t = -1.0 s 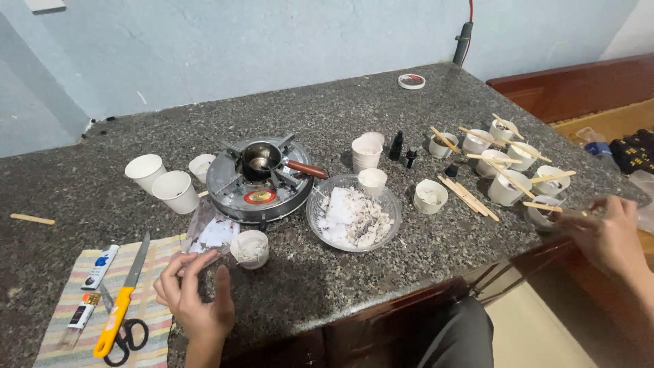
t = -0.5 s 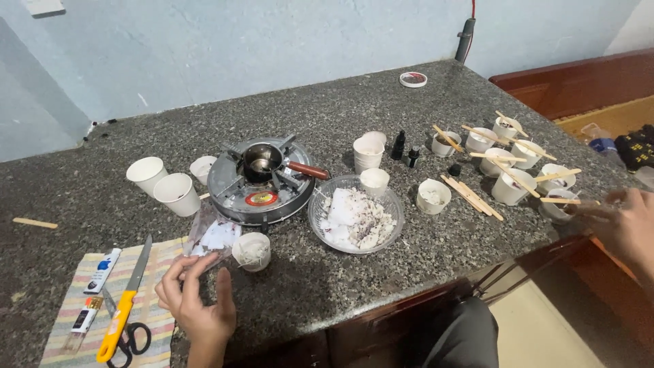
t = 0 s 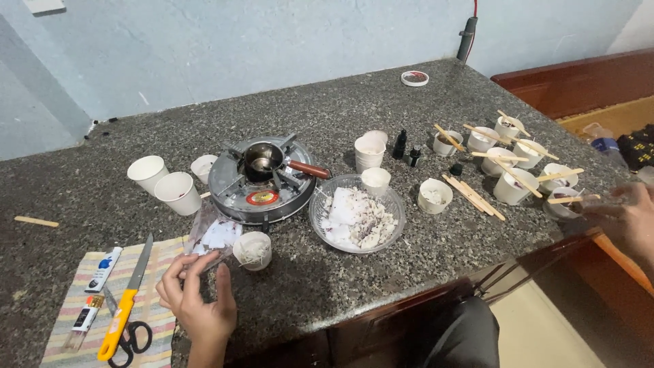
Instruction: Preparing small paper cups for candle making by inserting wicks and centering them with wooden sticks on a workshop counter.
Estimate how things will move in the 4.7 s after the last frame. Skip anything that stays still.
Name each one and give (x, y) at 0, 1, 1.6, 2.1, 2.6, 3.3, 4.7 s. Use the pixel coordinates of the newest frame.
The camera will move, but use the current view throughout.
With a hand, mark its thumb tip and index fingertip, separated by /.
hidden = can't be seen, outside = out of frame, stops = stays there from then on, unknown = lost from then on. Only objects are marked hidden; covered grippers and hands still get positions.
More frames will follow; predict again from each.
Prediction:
small metal pot with wooden handle: (265, 160) (265, 160) (260, 159) (259, 125) (272, 125) (268, 123) (265, 117)
thin candle wick: hidden hidden hidden hidden hidden (258, 126) (228, 115)
left hand: (222, 265)/(217, 257) (220, 262)/(218, 256) (224, 263)/(220, 255) (225, 265)/(222, 256) (263, 192)/(249, 173) (255, 123)/(259, 125) (203, 111)/(224, 112)
right hand: (588, 212)/(589, 206) (430, 170)/(414, 165) (310, 167)/(298, 158) (305, 137)/(296, 134) (319, 147)/(309, 133) (310, 142)/(307, 134) (314, 124)/(304, 120)

